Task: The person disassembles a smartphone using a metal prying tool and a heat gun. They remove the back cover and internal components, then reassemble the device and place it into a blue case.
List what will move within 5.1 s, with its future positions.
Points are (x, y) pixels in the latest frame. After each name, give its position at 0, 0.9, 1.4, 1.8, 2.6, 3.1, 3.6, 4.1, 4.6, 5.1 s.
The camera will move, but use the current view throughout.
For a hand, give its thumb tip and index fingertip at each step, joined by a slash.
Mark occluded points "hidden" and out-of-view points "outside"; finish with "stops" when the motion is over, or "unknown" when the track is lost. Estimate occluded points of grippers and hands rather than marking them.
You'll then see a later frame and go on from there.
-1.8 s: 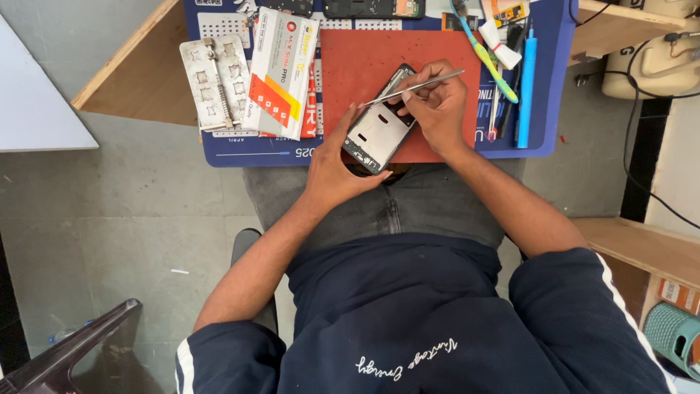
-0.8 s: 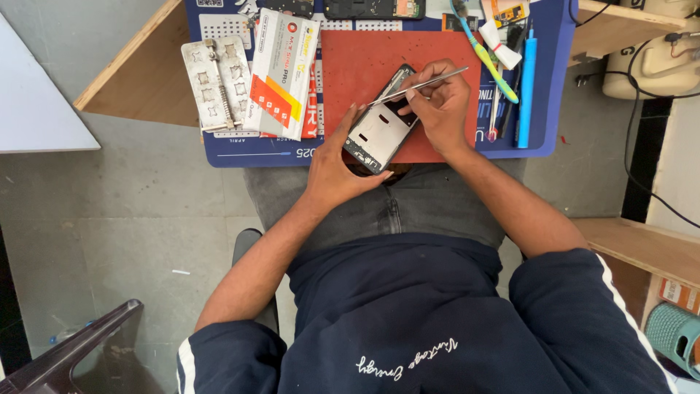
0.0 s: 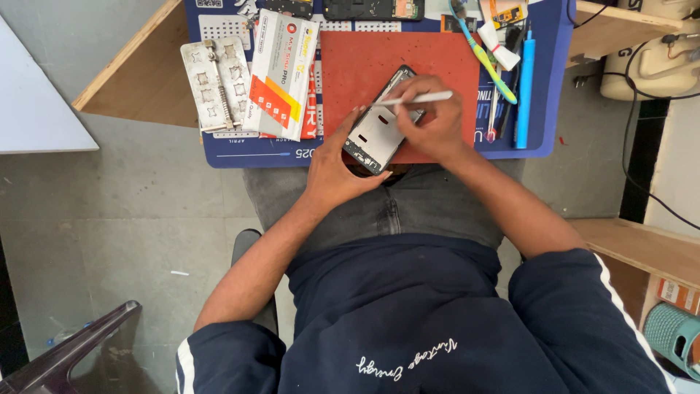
metal tweezers: (409, 100) (416, 70) (417, 62) (419, 63) (428, 58) (432, 60) (434, 52) stops
right hand: (398, 104)/(408, 95) (397, 90)/(411, 68) (398, 82)/(409, 60) (399, 83)/(411, 62) (411, 70)/(424, 52) (414, 71)/(428, 54) (413, 65)/(426, 50) stops

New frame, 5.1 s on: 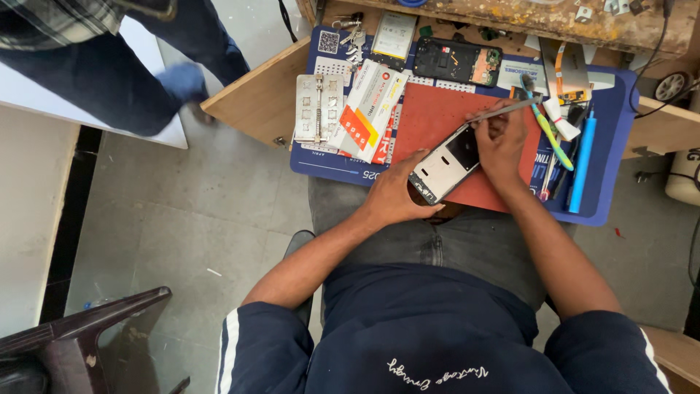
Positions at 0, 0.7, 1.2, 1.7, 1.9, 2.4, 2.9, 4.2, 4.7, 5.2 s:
metal tweezers: (503, 111) (530, 98) (514, 93) (510, 95) stops
blue Redmi smartphone in a clear case: hidden (175, 19) (181, 21) (209, 19) (213, 37) (242, 48) (254, 39) (269, 60) (308, 31) (292, 53)
left hand: (437, 208)/(425, 149) (429, 188)/(414, 127) (229, 33)/outside (240, 8)/outside (160, 17)/outside (184, 49)/(277, 1) (185, 44)/(278, 4) (303, 49)/outside (350, 55)/outside (351, 73)/outside
right hand: (483, 119)/(493, 110) (522, 117)/(545, 81) (515, 123)/(522, 92) (513, 124)/(520, 93) (510, 125)/(517, 94) (513, 124)/(519, 94) (510, 123)/(517, 94) (521, 116)/(531, 90) stops

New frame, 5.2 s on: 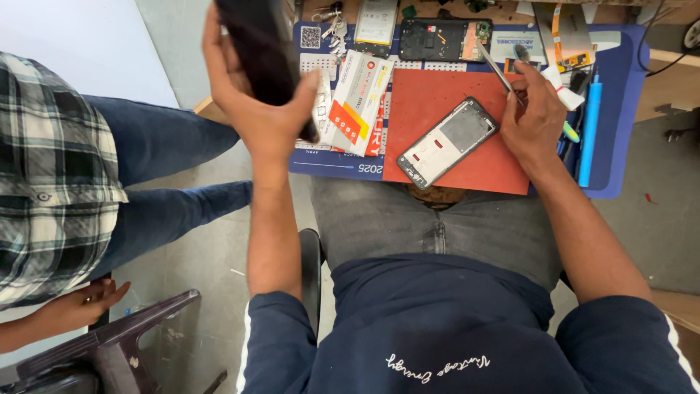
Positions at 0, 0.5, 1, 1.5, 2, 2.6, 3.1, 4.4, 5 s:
metal tweezers: (497, 71) (495, 72) (492, 73) (492, 74) (496, 75) (512, 61) (531, 75) (500, 106) (499, 96)
blue Redmi smartphone in a clear case: (265, 57) (243, 68) (251, 71) (275, 43) (347, 86) (424, 84) (418, 92) stops
left hand: (317, 73)/(210, 10) (170, 62)/(295, 14) (185, 73)/(297, 24) (320, 72)/(234, 16) (371, 110)/(325, 56) (438, 105)/(415, 51) (447, 115)/(434, 74) (436, 186)/(429, 141) (435, 186)/(435, 151)
right hand: (513, 93)/(518, 63) (512, 96)/(516, 65) (509, 96)/(515, 70) (511, 96)/(515, 67) (517, 94)/(520, 63) (524, 88)/(537, 58) (521, 90)/(559, 53) (467, 111)/(476, 105) (475, 100)/(480, 95)

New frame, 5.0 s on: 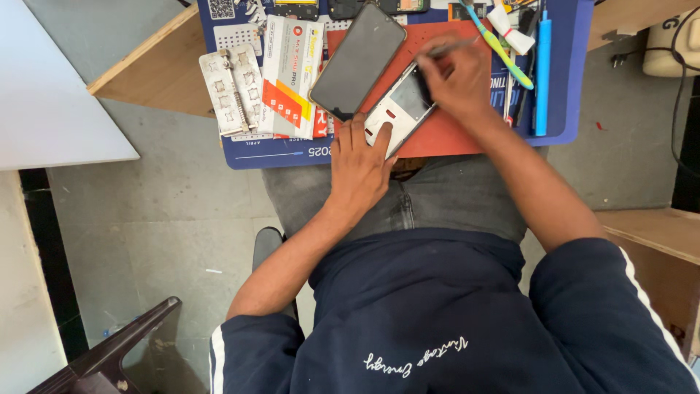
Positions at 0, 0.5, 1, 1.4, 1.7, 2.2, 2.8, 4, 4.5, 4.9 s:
metal tweezers: (446, 49) (432, 46) (444, 33) (446, 82) (449, 82) (454, 70) (448, 80) (479, 64) (467, 76) (464, 76)
left hand: (393, 159)/(387, 122) (393, 159)/(387, 124) (394, 158)/(386, 123) (395, 157)/(384, 123) (394, 158)/(383, 123) (395, 158)/(387, 127) (398, 160)/(389, 126) (401, 71)/(401, 61) (424, 58)/(415, 57) (416, 60)/(417, 53)
right hand: (422, 57)/(426, 51) (419, 58)/(420, 53) (432, 47)/(432, 39) (420, 67)/(429, 66) (421, 69)/(431, 71) (424, 59)/(435, 61) (421, 61)/(433, 62) (451, 47)/(450, 50) (444, 55)/(442, 56) (442, 55)/(440, 56)

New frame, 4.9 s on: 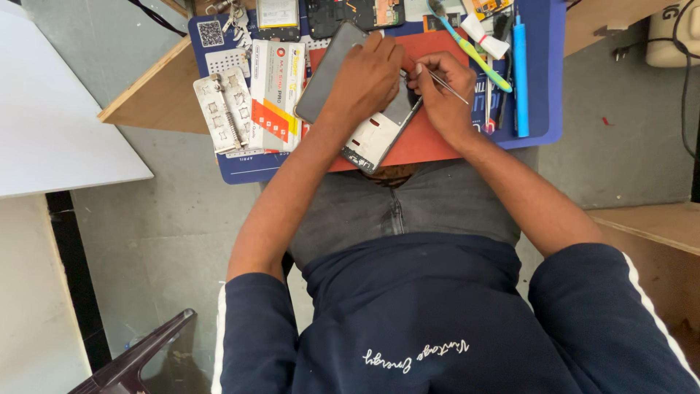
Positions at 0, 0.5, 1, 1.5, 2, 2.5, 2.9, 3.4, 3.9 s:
metal tweezers: (442, 83) (439, 79) (431, 80) (434, 80) (437, 69) (428, 55) (428, 49) (432, 48) (434, 54)
left hand: (395, 72)/(396, 64) (412, 152)/(409, 116) (399, 144)/(395, 108) (396, 143)/(394, 109) (396, 144)/(393, 110) stops
right hand: (419, 65)/(417, 66) (417, 69)/(421, 64) (407, 70)/(411, 73) (411, 66)/(417, 71) (410, 62)/(421, 64) (407, 59)/(419, 59) stops

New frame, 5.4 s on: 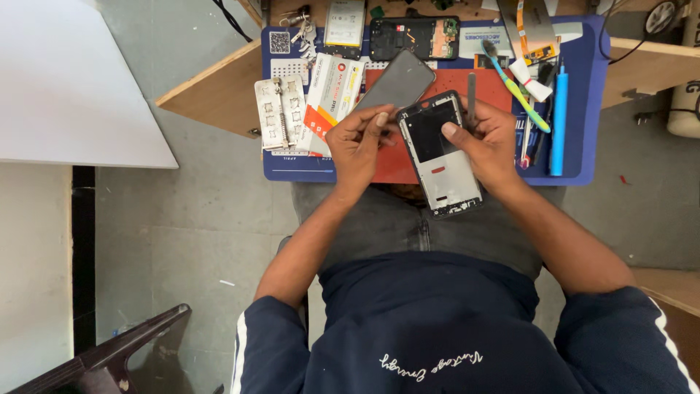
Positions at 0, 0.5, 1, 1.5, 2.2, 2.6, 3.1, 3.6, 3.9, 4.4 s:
metal tweezers: (471, 101) (457, 127) (467, 116) (467, 111) (450, 124) (444, 126) (453, 111) (453, 98) (436, 117) (440, 140)
left hand: (383, 116)/(389, 107) (392, 121)/(388, 124) (396, 124)/(396, 121) (439, 147)/(440, 124) (430, 140)/(431, 135) (429, 138)/(432, 136) (432, 139)/(432, 137) (436, 140)/(436, 133) (430, 143)/(432, 141) (428, 144)/(431, 139)
right hand: (446, 127)/(443, 102) (438, 141)/(436, 113) (443, 138)/(441, 115) (455, 122)/(448, 104) (434, 118)/(438, 120) (427, 123)/(427, 123) (431, 109)/(431, 110) (430, 101)/(424, 104) (419, 116)/(419, 114) (420, 127)/(423, 124)

